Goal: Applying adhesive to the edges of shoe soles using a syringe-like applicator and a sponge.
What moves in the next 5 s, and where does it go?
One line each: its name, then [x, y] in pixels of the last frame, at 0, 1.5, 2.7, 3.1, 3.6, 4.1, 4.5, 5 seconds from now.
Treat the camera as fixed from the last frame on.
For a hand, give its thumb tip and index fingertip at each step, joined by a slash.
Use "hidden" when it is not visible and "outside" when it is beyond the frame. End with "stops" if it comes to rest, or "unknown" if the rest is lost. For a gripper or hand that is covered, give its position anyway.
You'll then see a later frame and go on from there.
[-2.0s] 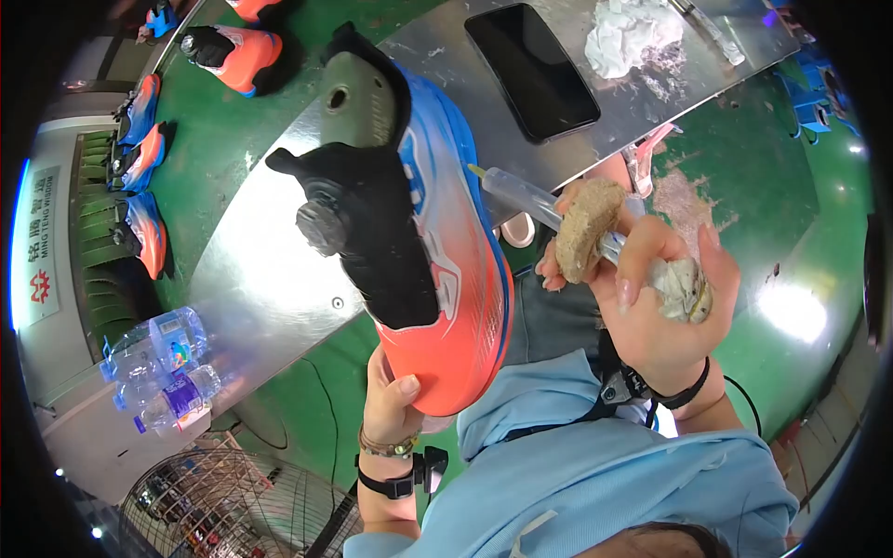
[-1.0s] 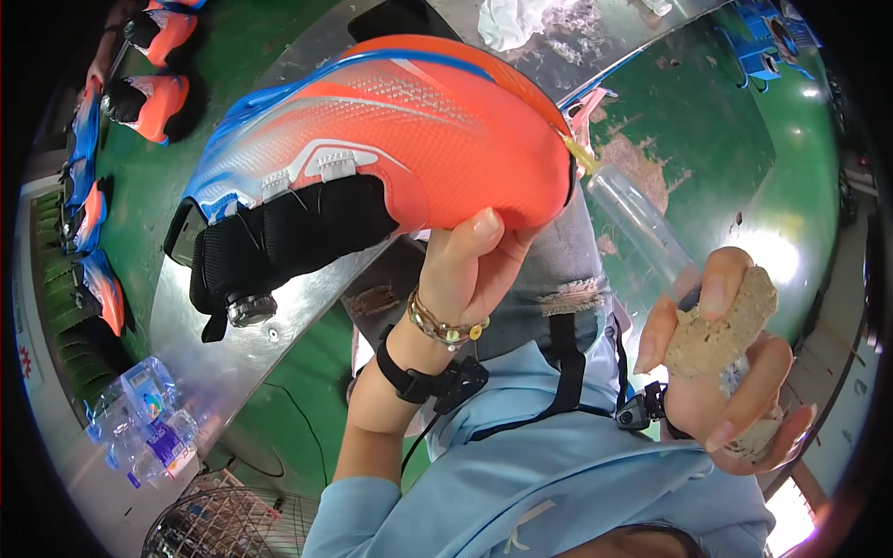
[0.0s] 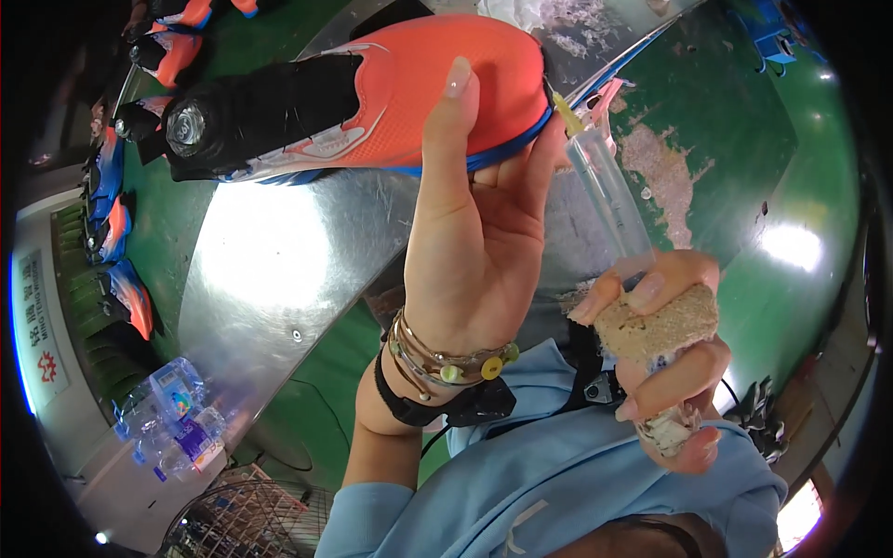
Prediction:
glue syringe with sponge: [642, 293] [742, 106] [610, 23] [631, 23] [702, 61] [845, 389] [818, 330] [494, 192]
coral and blue sneaker: [363, 109] [226, 173] [130, 295] stops
coral and blue sneaker: [145, 123] [145, 123] [157, 154] [284, 303] [244, 308] [223, 256] [205, 252] [238, 233]
left hand: [432, 84]/[494, 83] [350, 154]/[394, 120] [152, 180]/[166, 169] [281, 412]/[292, 382] [148, 357]/[116, 320] unknown
right hand: [698, 473]/[639, 426] [626, 304]/[647, 134] [650, 96]/[598, 32] [699, 116]/[622, 25] [808, 204]/[698, 68] unknown

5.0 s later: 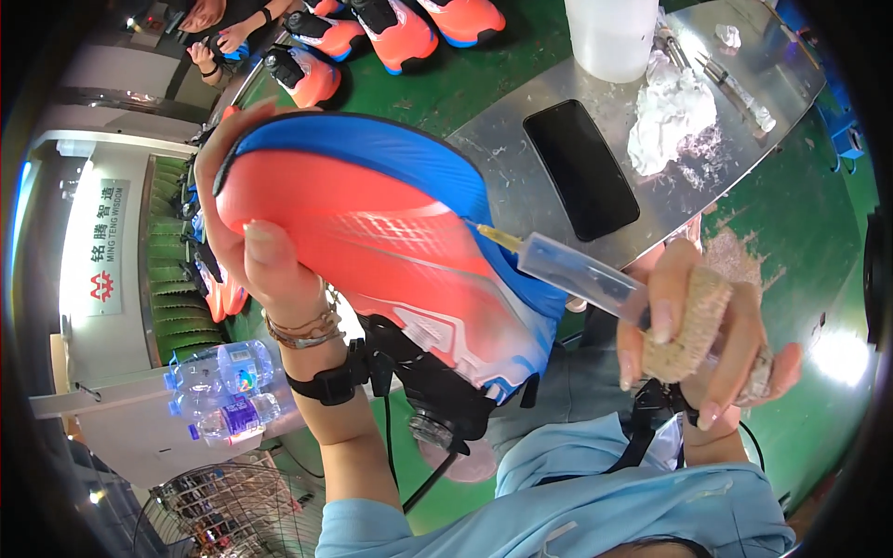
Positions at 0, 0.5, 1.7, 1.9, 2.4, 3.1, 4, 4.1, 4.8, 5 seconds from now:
glue syringe with sponge: [663, 314] [617, 311] [592, 293] [589, 310] [619, 396] [728, 449] [675, 430] [674, 428] [777, 294] [753, 224]
coral and blue sneaker: [405, 265] [394, 265] [409, 287] [440, 310] [489, 334] [535, 299] [530, 226] [527, 221] [243, 201] [231, 204]
left hand: [247, 227]/[245, 110] [227, 150]/[263, 104] [313, 353]/[329, 343] [392, 413]/[405, 402] [515, 448]/[531, 396] [588, 358]/[622, 293] [608, 249]/[633, 247] [610, 245]/[632, 242] [234, 226]/[247, 213] [265, 175]/[290, 169]
right hand: [810, 348]/[714, 421] [752, 331]/[651, 401] [630, 338]/[601, 363] [646, 337]/[602, 378] [719, 418]/[650, 457] [771, 541]/[700, 535] [658, 533]/[638, 485] [654, 529]/[637, 484] [765, 383]/[740, 338] [762, 296]/[733, 270]

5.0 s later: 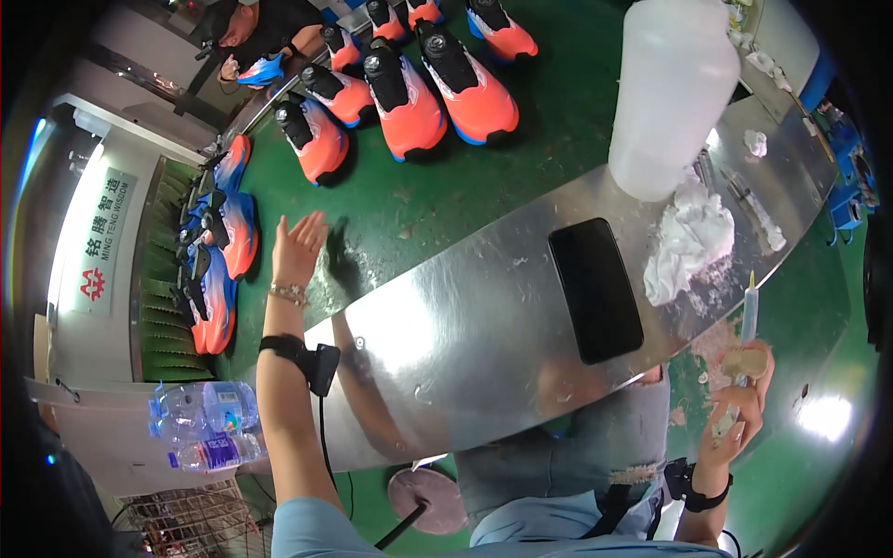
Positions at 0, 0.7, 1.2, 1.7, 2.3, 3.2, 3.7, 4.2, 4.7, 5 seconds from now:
glue syringe with sponge: [745, 360] [751, 367] [723, 329] [735, 480] [705, 557] [600, 473] [600, 474] [582, 444] [582, 441] [607, 463]
coral and blue sneaker: [313, 138] [312, 192] [398, 449] outside outside [385, 366] [395, 376] [408, 344] [431, 403] [481, 446]
left hand: [275, 218]/[301, 215] [298, 235]/[313, 226] [341, 508]/[346, 487] [315, 508]/[261, 361] outside/[394, 436] [194, 331]/[208, 265] [227, 281]/[245, 235] [284, 307]/[301, 286] [355, 489]/[356, 460] [476, 534]/[487, 496]
right hand: [739, 427]/[719, 395] [765, 429]/[725, 409] [718, 374]/[700, 353] unknown

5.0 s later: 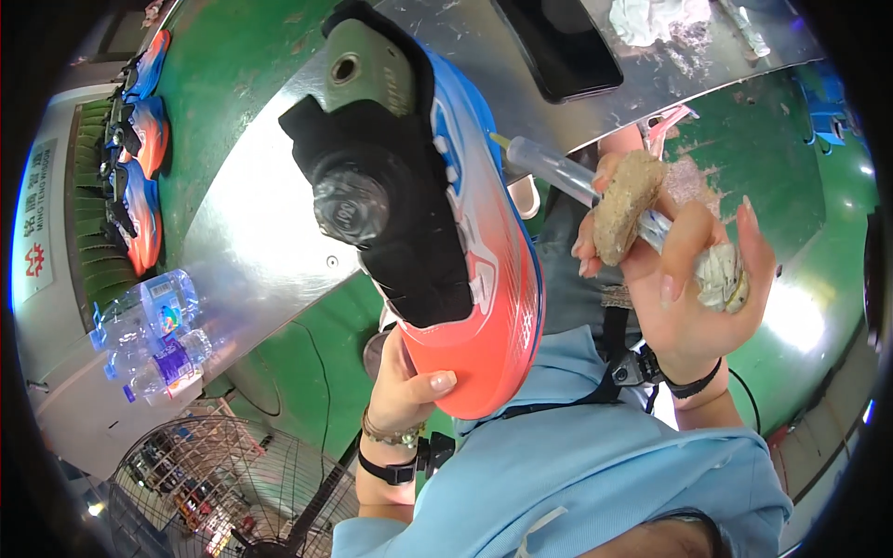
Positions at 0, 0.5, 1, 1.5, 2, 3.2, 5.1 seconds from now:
glue syringe with sponge: [624, 206] [737, 348] [783, 331] [786, 297] [746, 296] [742, 74] hidden
coral and blue sneaker: [426, 223] [455, 211] [513, 141] [515, 100] hidden [156, 158] [156, 158]
coral and blue sneaker: outside outside outside outside outside outside [334, 143]
left hand: [445, 375]/[453, 320] [511, 350]/[551, 259] [605, 211]/[617, 138] [636, 124]/[633, 81] unknown
right hand: [758, 204]/[679, 298] [841, 388]/[748, 450] [845, 404]/[773, 440] [846, 405]/[777, 421] [775, 446]/[714, 401] [785, 140]/[741, 129] unknown

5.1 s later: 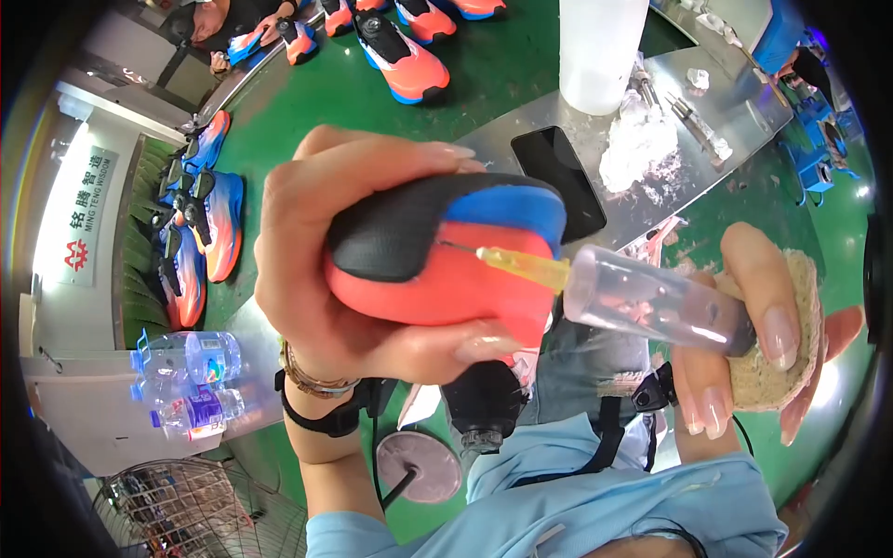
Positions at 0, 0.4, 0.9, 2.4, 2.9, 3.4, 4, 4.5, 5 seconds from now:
glue syringe with sponge: [739, 328] [733, 316] [638, 308] [555, 295] [574, 326] [642, 379] [714, 386] [667, 401] [653, 403]
coral and blue sneaker: [446, 286] [433, 243] [386, 243] [367, 273] [442, 332] [469, 325] [511, 281] [501, 228] [496, 223]
left hand: [513, 391]/[401, 142] [471, 349]/[383, 88] [353, 231]/[270, 123] [261, 273]/[256, 258] [451, 447]/[456, 421] [519, 431]/[539, 375] [570, 314]/[589, 263] [576, 247]/[589, 234] [571, 237]/[588, 230]
right hand: [867, 314]/[784, 403] [851, 320]/[765, 378] [756, 305]/[679, 370] [610, 328]/[576, 356] [634, 332]/[596, 368] [740, 390]/[668, 441] [771, 440]/[723, 461] [681, 509]/[651, 473] [648, 503]/[632, 459]

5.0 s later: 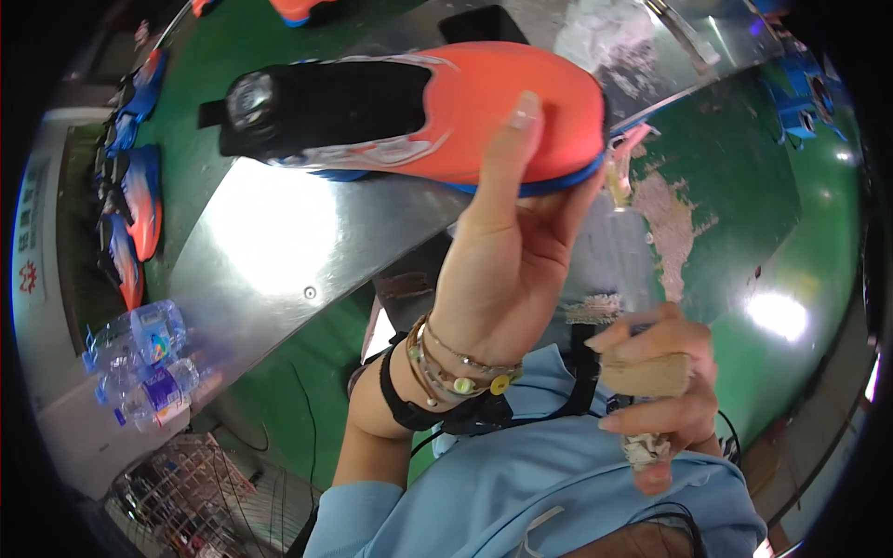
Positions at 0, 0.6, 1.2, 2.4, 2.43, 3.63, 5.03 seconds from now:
glue syringe with sponge: [642, 349] [721, 170] [683, 101] [712, 107] [732, 120] [688, 143] [542, 239]
coral and blue sneaker: [419, 114] [145, 183] [146, 162] [146, 162] [146, 162] [146, 162] hidden
coral and blue sneaker: [299, 8] [299, 8] outside [278, 249] [270, 240] [277, 156] [287, 201]
left hand: [515, 112]/[541, 109] [152, 179]/[166, 168] outside/[300, 1] [134, 284]/[106, 243] [133, 264]/[98, 216] unknown
right hand: [636, 484]/[615, 424] [738, 269]/[696, 235] [720, 149]/[675, 155] [816, 201]/[734, 220] [848, 240]/[760, 268] [853, 283]/[760, 330] [656, 247]/[581, 317]

